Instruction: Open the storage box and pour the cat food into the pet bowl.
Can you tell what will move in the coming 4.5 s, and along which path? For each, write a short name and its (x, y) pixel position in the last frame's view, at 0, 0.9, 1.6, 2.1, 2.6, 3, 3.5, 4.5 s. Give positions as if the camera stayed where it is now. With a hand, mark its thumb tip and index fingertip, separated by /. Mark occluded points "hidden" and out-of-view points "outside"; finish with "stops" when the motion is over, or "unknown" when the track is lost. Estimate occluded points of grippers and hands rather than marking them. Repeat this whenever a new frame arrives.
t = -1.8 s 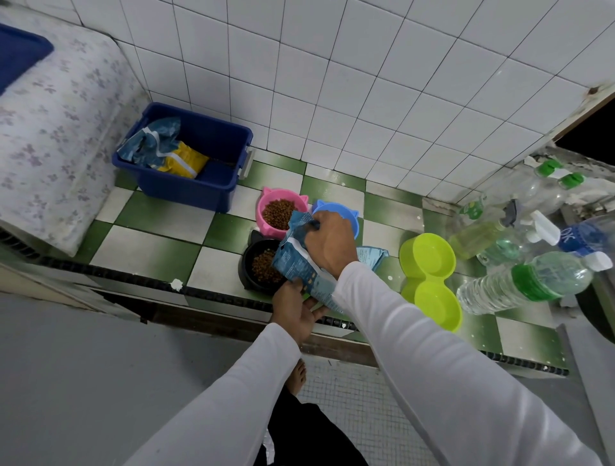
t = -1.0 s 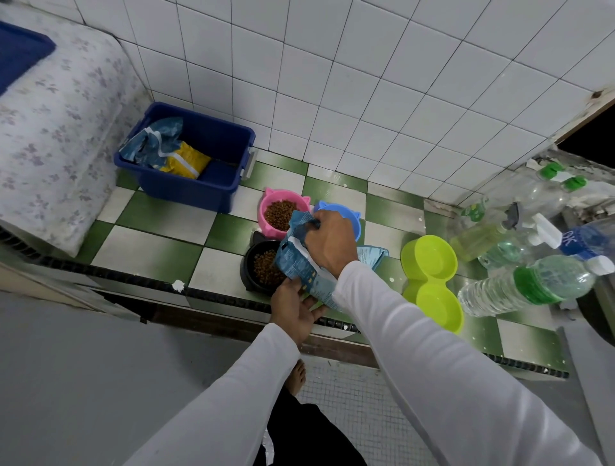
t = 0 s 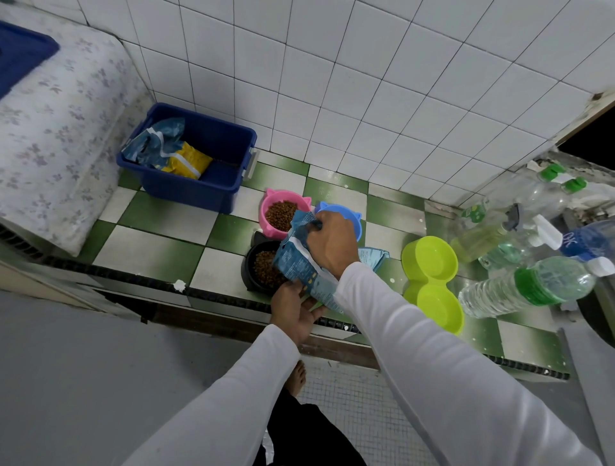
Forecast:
blue cat food bag: (305, 262) (314, 266) (328, 268) (341, 232) (357, 189) (358, 179) (361, 177) (272, 138)
left hand: (307, 279)/(311, 273) (309, 281)/(313, 276) (304, 271)/(306, 259) (316, 226)/(316, 210) (337, 167)/(341, 161) (331, 142)/(331, 161) (335, 145)/(327, 157) (238, 90)/(236, 102)
right hand: (313, 227)/(312, 234) (328, 235)/(321, 240) (355, 249)/(353, 246) (367, 218)/(367, 207) (387, 172)/(389, 161) (394, 157)/(389, 156) (397, 161)/(404, 167) (298, 133)/(300, 133)

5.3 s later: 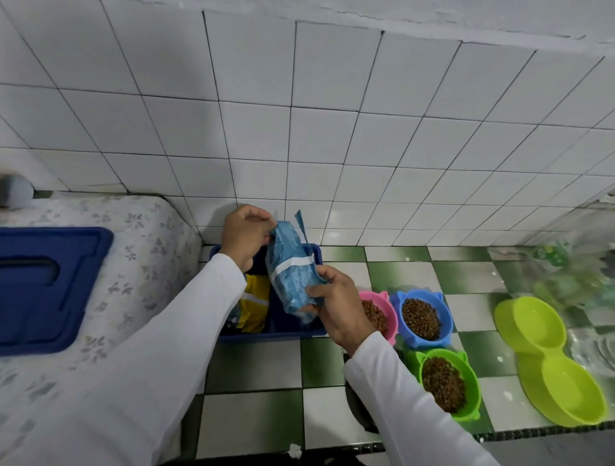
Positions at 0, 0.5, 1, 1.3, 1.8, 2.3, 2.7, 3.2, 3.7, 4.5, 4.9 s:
blue cat food bag: (291, 269) (284, 291) (285, 292) (289, 287) (286, 287) (298, 287) (298, 287) (298, 287) (298, 287) (298, 287) hidden
blue storage box lid with handle: (29, 285) (29, 285) (29, 285) (29, 285) (29, 285) (29, 285) (29, 285) (25, 284) (32, 289) (204, 279) (261, 285)
left hand: (274, 224)/(270, 220) (282, 247)/(282, 242) (275, 267)/(279, 249) (271, 281)/(279, 274) (238, 293)/(232, 272) (123, 320)/(112, 297) outside outside outside (143, 264)/(130, 255) (214, 276)/(202, 259)
right hand: (304, 291)/(303, 271) (293, 306)/(298, 289) (290, 297)/(296, 274) (286, 306)/(298, 280) (283, 277)/(288, 250) (195, 286)/(201, 247) (43, 324)/(66, 271) outside/(41, 270) (17, 296)/(66, 274) (233, 269)/(248, 262) (297, 282)/(304, 267)

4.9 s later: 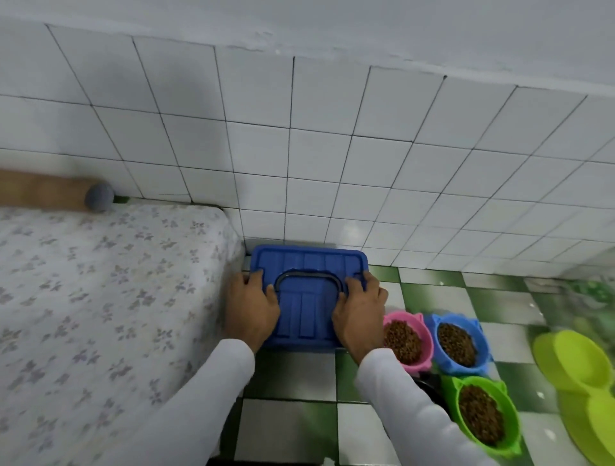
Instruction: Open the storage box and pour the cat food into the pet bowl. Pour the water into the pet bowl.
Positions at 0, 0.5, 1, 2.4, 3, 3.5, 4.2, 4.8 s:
left hand: (268, 284)/(257, 267) (263, 299)/(261, 278) (262, 306)/(259, 286) (273, 305)/(261, 281) (313, 306)/(297, 283) (375, 314)/(361, 277) (479, 340)/(469, 295) outside
right hand: (343, 295)/(349, 282) (356, 309)/(356, 283) (353, 310)/(355, 291) (346, 307)/(359, 293) (357, 302)/(370, 285) (424, 320)/(439, 294) (529, 370)/(558, 351) outside

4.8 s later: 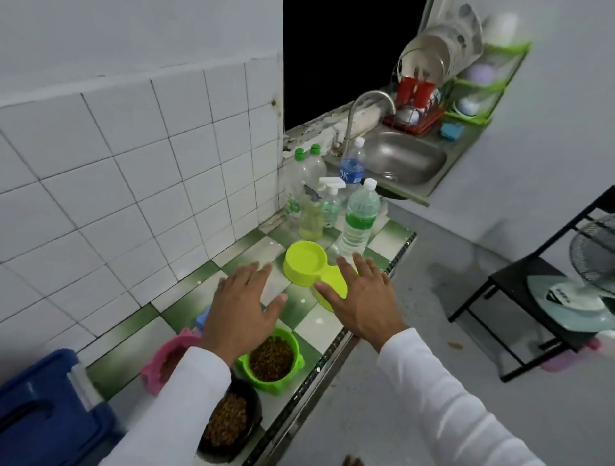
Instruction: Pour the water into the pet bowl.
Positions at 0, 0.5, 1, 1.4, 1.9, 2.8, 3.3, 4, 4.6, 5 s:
white bottle cap: (370, 184) (370, 184) (370, 184) (370, 184) (370, 183) (371, 179) (372, 179) (383, 176) (375, 235) (371, 267)
left hand: (283, 293)/(268, 267) (363, 242)/(338, 223) (376, 218)/(351, 184) (377, 210)/(353, 181) (376, 209)/(360, 188) (375, 210)/(359, 191) (378, 208)/(361, 191) (378, 209)/(357, 189) (378, 207)/(359, 186) (374, 210)/(358, 186)
right hand: (318, 282)/(340, 256) (381, 233)/(395, 214) (382, 198)/(394, 182) (371, 186)/(376, 180) (367, 187)/(370, 184) (362, 186)/(368, 172) (364, 185)/(366, 176) (377, 177)/(377, 170) (374, 262)/(376, 259) (372, 271)/(370, 266)

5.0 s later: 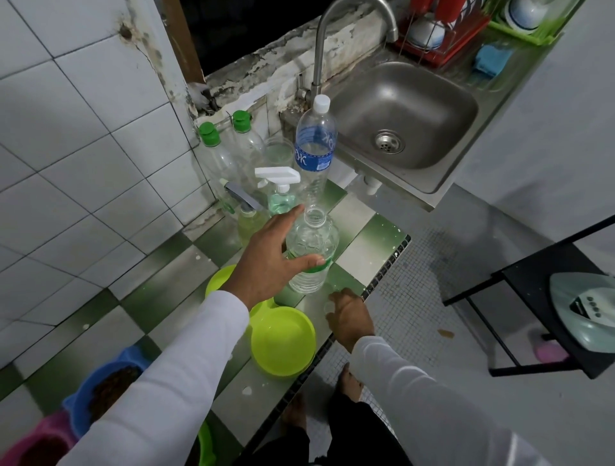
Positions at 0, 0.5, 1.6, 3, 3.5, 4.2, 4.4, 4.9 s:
clear water bottle with green label: (310, 252) (310, 251) (312, 248) (376, 388) (370, 412) (371, 408) (369, 407) (361, 403)
white bottle cap: (329, 307) (329, 307) hidden hidden outside stops
left hand: (322, 257)/(302, 203) (323, 256)/(301, 203) (323, 248)/(300, 205) (389, 398)/(344, 344) (360, 406)/(335, 373) (343, 395)/(334, 375) (340, 392)/(333, 376) (331, 386)/(326, 372)
right hand: (330, 313)/(330, 301) (324, 318)/(328, 296) (293, 275)/(318, 242) (359, 420)/(374, 360) (367, 443)/(372, 384) (373, 446)/(373, 387) (373, 445)/(374, 390) (364, 439)/(367, 389)

